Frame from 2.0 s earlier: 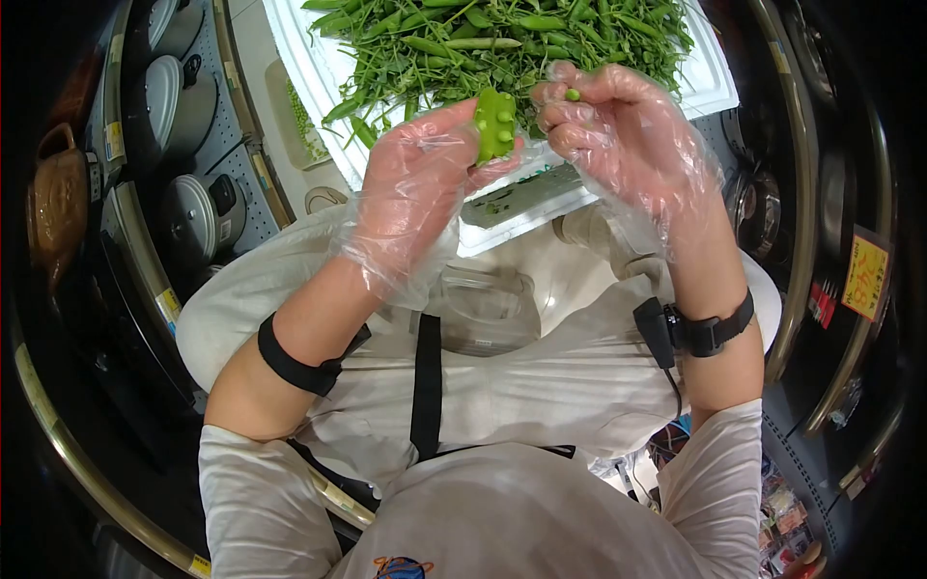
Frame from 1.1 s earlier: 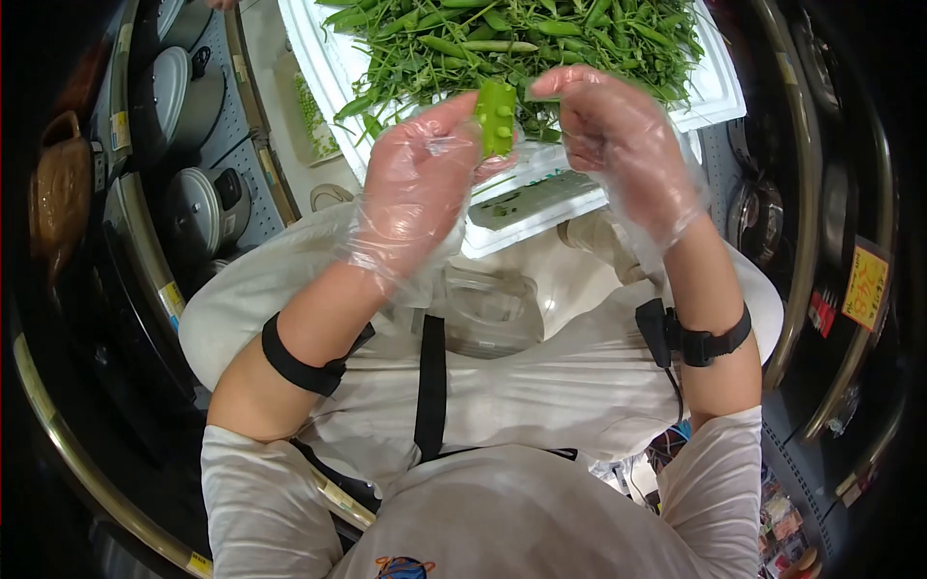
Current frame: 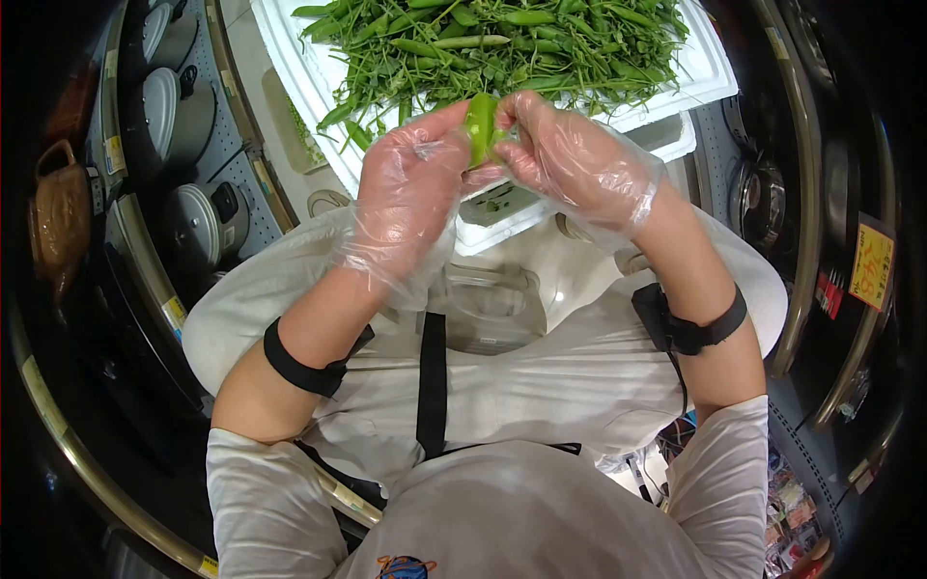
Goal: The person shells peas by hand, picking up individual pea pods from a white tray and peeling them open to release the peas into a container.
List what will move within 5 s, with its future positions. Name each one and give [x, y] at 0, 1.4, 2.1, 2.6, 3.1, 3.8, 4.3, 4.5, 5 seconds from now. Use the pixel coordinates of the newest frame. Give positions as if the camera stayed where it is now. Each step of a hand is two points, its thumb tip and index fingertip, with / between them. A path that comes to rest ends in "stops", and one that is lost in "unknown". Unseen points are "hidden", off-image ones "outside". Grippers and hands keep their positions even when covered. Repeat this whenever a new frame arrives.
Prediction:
green pea pod: [481, 127] [589, 135] [638, 133] hidden hidden hidden hidden hidden hidden
left hand: [468, 132]/[483, 110] [570, 125]/[579, 116] [641, 138]/[626, 116] [621, 156]/[633, 131] [584, 188]/[591, 174] [452, 201]/[454, 200] [453, 310]/[462, 303] [470, 308]/[483, 297] [454, 305]/[462, 288]
right hand: [504, 157]/[513, 128] [709, 89]/[690, 119] [756, 142]/[748, 121] [755, 137]/[750, 121] [737, 115]/[718, 106] [470, 100]/[464, 124] [238, 170]/[239, 175] [276, 147]/[273, 147] [262, 113]/[269, 121]

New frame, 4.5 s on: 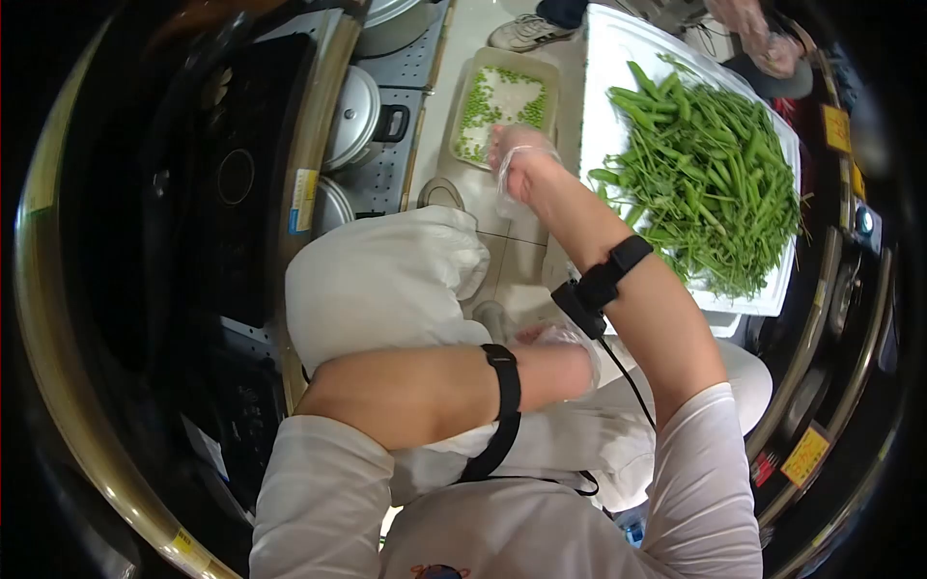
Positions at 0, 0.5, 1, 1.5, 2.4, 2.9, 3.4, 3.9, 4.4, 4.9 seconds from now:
green pea pod: hidden hidden hidden hidden [696, 261] [707, 264] [708, 291] [702, 289] [725, 286] [719, 267]
pea stem with pod tip: hidden hidden hidden hidden hidden [703, 295] [711, 311] [722, 301] [733, 290] [731, 287]
left hand: [561, 371]/[573, 367] [563, 364]/[569, 354] [576, 370]/[578, 362] [620, 353]/[615, 344] [679, 294]/[665, 275] [705, 278]/[706, 261] [696, 295]/[713, 282] [696, 296]/[706, 288] [719, 296]/[726, 284] [730, 251]/[724, 249]
right hand: [499, 132]/[497, 129] [529, 102]/[520, 110] [706, 247]/[701, 231] [661, 287]/[662, 274] [700, 285]/[685, 282] [715, 290]/[704, 274] [717, 304]/[724, 286] [705, 295]/[703, 293] [741, 298]/[732, 303] [736, 294]/[722, 296]

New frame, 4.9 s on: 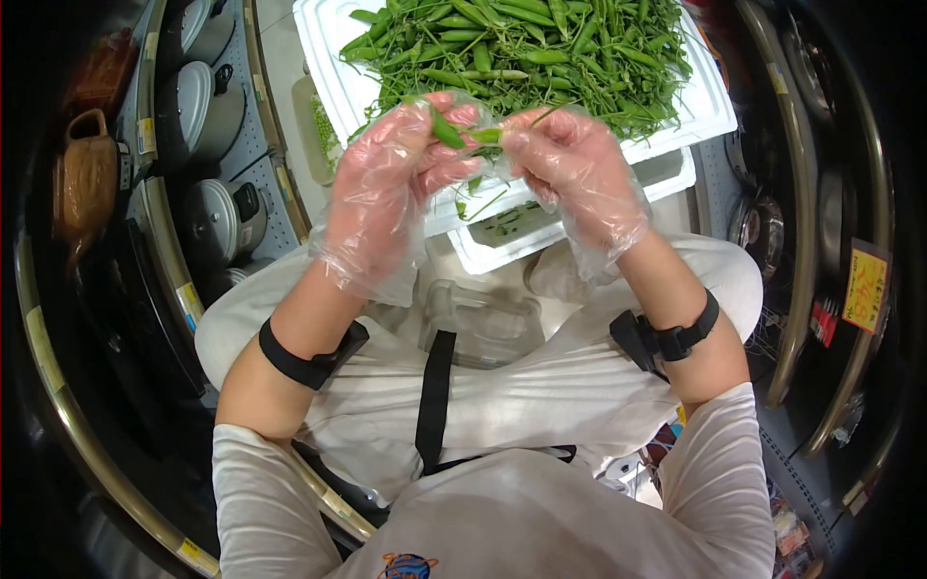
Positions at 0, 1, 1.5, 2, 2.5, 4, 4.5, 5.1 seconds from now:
green pea pod: [445, 129] [526, 89] [542, 150] [491, 139] [482, 135] [478, 139] [467, 149] [493, 152]
left hand: [417, 105]/[451, 101] [502, 66]/[536, 67] [527, 121]/[535, 130] [476, 130]/[475, 127] [468, 128]/[470, 128] [458, 130]/[469, 125] [455, 137]/[466, 136] [483, 133]/[496, 139]
right hand: [507, 135]/[506, 150] [648, 175]/[642, 162] [588, 137]/[566, 129] [499, 124]/[495, 126] [493, 121]/[488, 118] [512, 136]/[497, 106] [482, 161]/[476, 123] [507, 148]/[502, 113]

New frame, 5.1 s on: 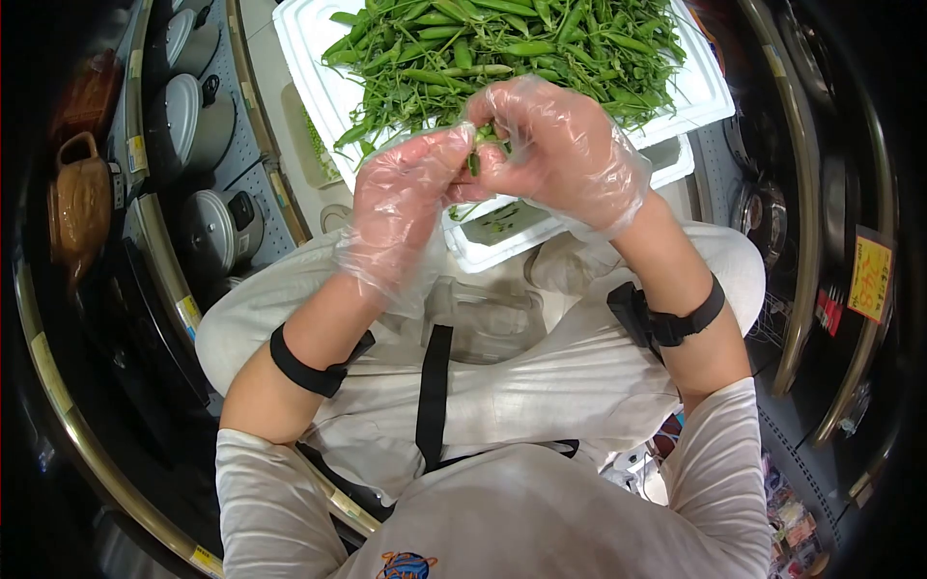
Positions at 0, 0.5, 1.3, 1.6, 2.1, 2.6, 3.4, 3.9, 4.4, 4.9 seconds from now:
green pea pod: [475, 153] [463, 170] [458, 168] [447, 160] [438, 163] [424, 171] hidden hidden hidden hidden
shelled green pea: hidden [464, 131] [454, 151] [439, 140] [431, 142] [374, 136] [299, 135] hidden hidden hidden
left hand: [462, 135]/[479, 139] [456, 144]/[464, 145] [451, 158]/[456, 160] [439, 149]/[441, 152] [425, 155]/[428, 150] [416, 187]/[421, 186] [386, 233]/[396, 234] [388, 240]/[398, 237] [419, 247]/[421, 250] [425, 246]/[425, 249]
right hand: [490, 148]/[481, 112] [474, 151]/[473, 128] [470, 163]/[461, 143] [460, 146]/[455, 132] [447, 146]/[442, 127] [441, 182]/[423, 159] [300, 140]/[299, 122] [322, 98]/[332, 85] [433, 132]/[445, 134] [436, 127]/[453, 124]

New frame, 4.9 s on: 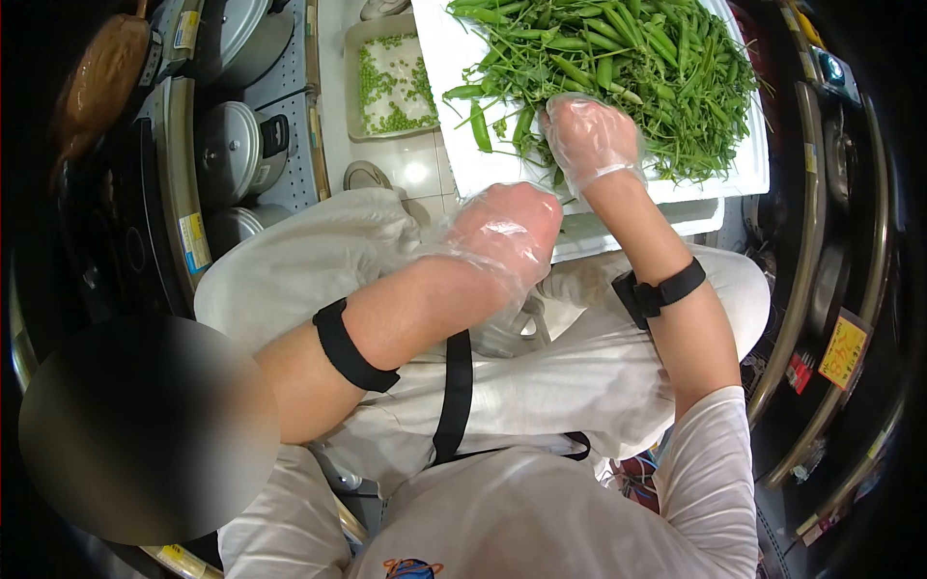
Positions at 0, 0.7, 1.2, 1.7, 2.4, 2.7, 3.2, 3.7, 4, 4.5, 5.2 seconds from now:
green pea pod: hidden hidden hidden hidden hidden [600, 224] [658, 232] hidden hidden hidden hidden
left hand: [530, 230]/[522, 233] [519, 237]/[520, 239] [515, 251]/[525, 244] [519, 261]/[525, 254] [532, 229]/[523, 229] [595, 217]/[589, 204] [648, 231]/[645, 220] [587, 244]/[583, 239] [557, 263]/[556, 262] [517, 243]/[512, 245] [559, 215]/[555, 206]
right hand: [550, 119]/[564, 123] [543, 116]/[563, 113] [558, 121]/[569, 112] [505, 116]/[509, 103] [542, 103]/[537, 89] [660, 175]/[650, 160] [677, 231]/[673, 223] [712, 211]/[710, 205] [649, 191]/[645, 177] [582, 179]/[567, 170] [678, 158]/[679, 141]

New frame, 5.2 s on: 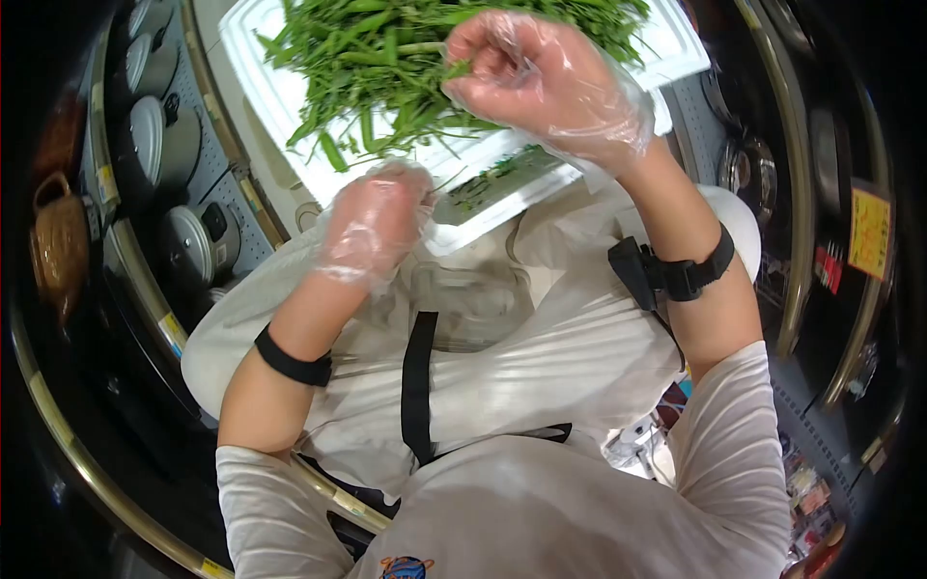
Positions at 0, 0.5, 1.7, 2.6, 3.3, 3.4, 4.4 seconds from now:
green pea pod: [456, 71] [617, 40] [481, 189] [500, 129] [449, 116] [423, 124] [467, 99]
pea stem with pod tip: hidden hidden hidden hidden [483, 127] [467, 137] hidden
left hand: [423, 200]/[417, 193] [532, 180]/[541, 157] [481, 209]/[482, 183] [487, 145]/[495, 130] [446, 128]/[448, 115] [414, 113]/[427, 101] [438, 64]/[483, 70]
right hand: [460, 84]/[463, 63] [609, 52]/[611, 44] [507, 187]/[501, 179] [523, 141]/[526, 133] [492, 125]/[498, 141] [478, 147]/[483, 150] [589, 132]/[587, 125]

